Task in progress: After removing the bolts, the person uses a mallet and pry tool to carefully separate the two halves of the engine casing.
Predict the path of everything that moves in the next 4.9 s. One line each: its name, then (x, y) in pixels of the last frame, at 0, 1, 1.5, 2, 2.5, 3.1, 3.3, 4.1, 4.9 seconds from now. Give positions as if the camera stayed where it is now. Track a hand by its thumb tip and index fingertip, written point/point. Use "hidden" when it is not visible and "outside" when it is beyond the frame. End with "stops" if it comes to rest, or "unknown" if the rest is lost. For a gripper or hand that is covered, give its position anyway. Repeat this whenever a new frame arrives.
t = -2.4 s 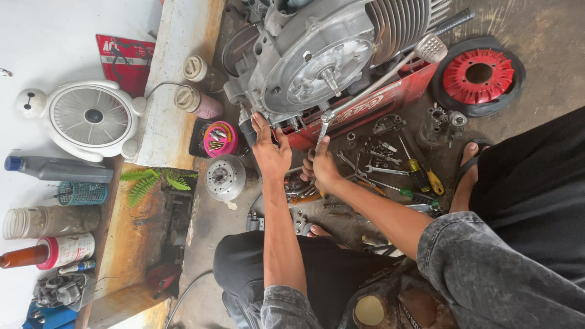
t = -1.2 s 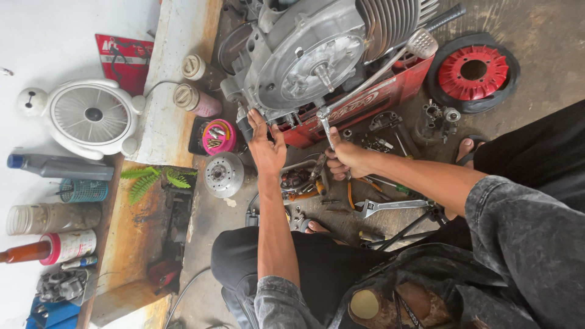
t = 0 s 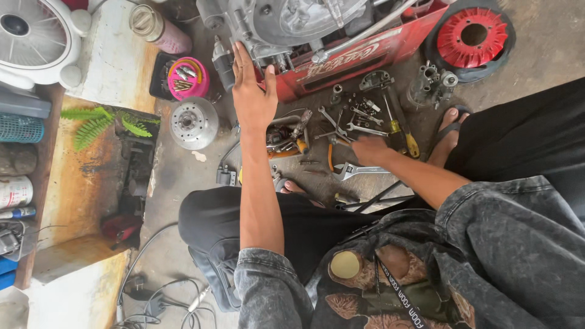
left hand: (269, 68)/(237, 45) (278, 80)/(239, 48) (269, 95)/(242, 44) (266, 94)/(241, 46) stops
right hand: (361, 156)/(359, 155) (337, 120)/(340, 115) (277, 61)/(278, 68) (276, 65)/(275, 72) (275, 65)/(275, 73) (274, 63)/(273, 73) (282, 60)/(277, 72) stops

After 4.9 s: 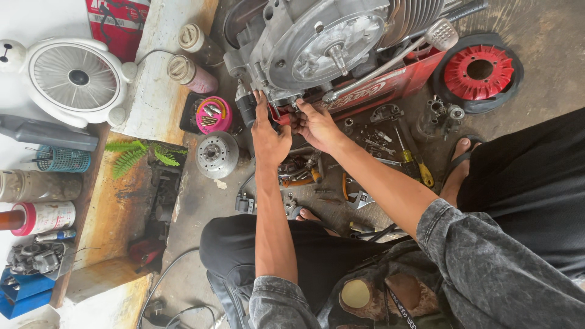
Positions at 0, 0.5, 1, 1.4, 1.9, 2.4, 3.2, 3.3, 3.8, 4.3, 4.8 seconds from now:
metal gear selector box: (386, 112) (386, 112) (386, 112) (386, 112) (386, 112) (386, 112) (386, 112) (386, 112) (386, 112) (386, 112) (374, 113)
left hand: (280, 125)/(260, 91) (280, 125)/(260, 91) (281, 126)/(260, 92) (281, 127)/(261, 91) (279, 127)/(259, 93) (280, 127)/(260, 93) (279, 127)/(259, 91) (280, 127)/(259, 91) (297, 110)/(289, 106) (292, 105)/(295, 116) (302, 130)/(308, 127)
right hand: (295, 99)/(292, 110) (296, 99)/(293, 109) (296, 101)/(293, 109) (295, 100)/(293, 111) (292, 101)/(290, 110) (293, 101)/(292, 110) (296, 113)/(294, 128) (305, 129)/(309, 138) (390, 96)/(384, 106) (384, 103)/(381, 114) (376, 120)/(375, 118)

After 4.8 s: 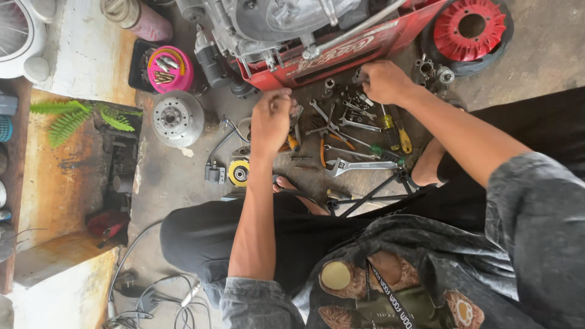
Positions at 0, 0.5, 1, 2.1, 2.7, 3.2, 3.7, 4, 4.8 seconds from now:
metal gear selector box: (363, 77) (365, 70) (366, 70) (340, 141) (339, 157) (334, 159) (330, 156) (315, 137) (285, 108)
left hand: (284, 98)/(290, 93) (284, 100)/(289, 91) (286, 116)/(289, 108) (327, 158)/(315, 116) (323, 169)/(316, 124) (379, 205)/(299, 123) (370, 191)/(299, 118) (353, 159)/(287, 111) (278, 100)/(267, 92)
right hand: (364, 84)/(363, 82) (358, 75)/(355, 66) (361, 79)/(363, 74) (341, 161)/(321, 113) (357, 144)/(335, 148) (352, 147)/(334, 145) (345, 136)/(331, 132) (325, 123)/(310, 105) (294, 83)/(282, 69)

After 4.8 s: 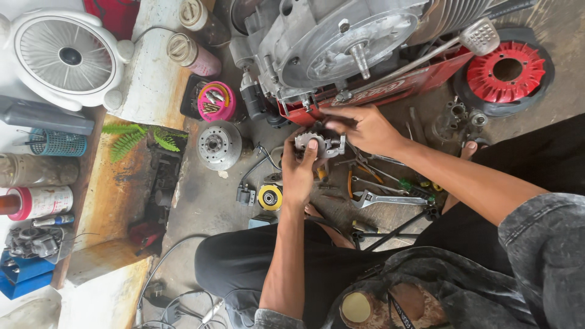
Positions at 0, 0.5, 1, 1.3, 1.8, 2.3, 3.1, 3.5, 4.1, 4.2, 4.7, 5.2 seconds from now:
metal gear selector box: (319, 145) (312, 130) (313, 125) (315, 125) (317, 124) (317, 126) (319, 131) (319, 133) (315, 135) (316, 135) (312, 136) (310, 135)
left hand: (313, 138)/(302, 129) (308, 125)/(299, 115) (307, 128)/(300, 120) (303, 113)/(306, 108) (307, 117)/(308, 117) (312, 109)/(311, 106) (310, 119)/(305, 114) (313, 115)/(308, 111) (315, 110)/(309, 106) (315, 108)/(309, 104) (313, 111)/(310, 106) (309, 121)/(305, 112)
right hand: (328, 124)/(318, 111) (319, 125)/(324, 114) (334, 112)/(324, 110) (340, 113)/(330, 113) (331, 126)/(327, 116) (337, 136)/(336, 125) (325, 137)/(328, 116) (334, 144)/(337, 133) (335, 152)/(335, 130) (335, 153)/(334, 130) (327, 148)/(325, 121) (326, 140)/(324, 110)

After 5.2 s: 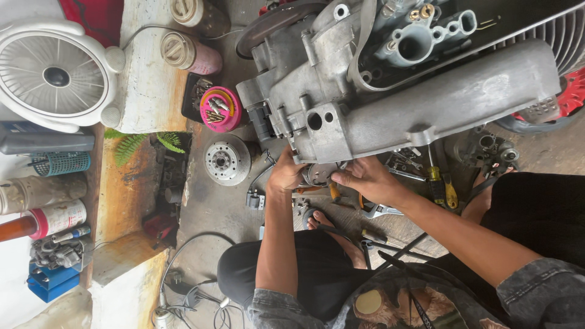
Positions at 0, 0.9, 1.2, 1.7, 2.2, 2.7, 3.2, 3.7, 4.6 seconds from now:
metal gear selector box: (323, 173) (319, 174) (319, 176) (317, 178) (317, 179) (318, 173) (317, 168) (320, 163) (319, 159)
left hand: (321, 160)/(317, 146) (319, 159)/(318, 146) (321, 159)/(320, 147) (321, 160)/(318, 149) (315, 160)/(316, 149) (315, 156)/(318, 147) (316, 153)/(320, 145) (315, 149)/(320, 144) (247, 172)/(249, 127)
right hand: (339, 179)/(338, 144) (339, 182)/(338, 147) (339, 181)/(338, 149) (351, 191)/(345, 169) (362, 180)/(341, 177) (342, 174)/(333, 163) (323, 169)/(327, 173) (312, 184)/(325, 144) (314, 176)/(325, 139)

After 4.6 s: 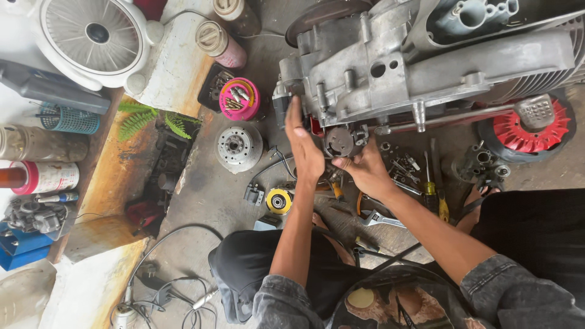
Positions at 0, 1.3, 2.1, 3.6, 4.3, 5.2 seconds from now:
metal gear selector box: (345, 141) (333, 147) (333, 147) (340, 134) stops
left hand: (290, 128)/(292, 95) (290, 83)/(276, 67) (295, 81)/(280, 73) (289, 97)/(272, 83) (287, 154)/(293, 141) (301, 159)/(312, 151)
right hand: (336, 157)/(350, 126) (343, 150)/(357, 139) (344, 152)/(358, 140) (349, 151)/(342, 157) (440, 163)/(435, 159) (411, 173)/(408, 169)

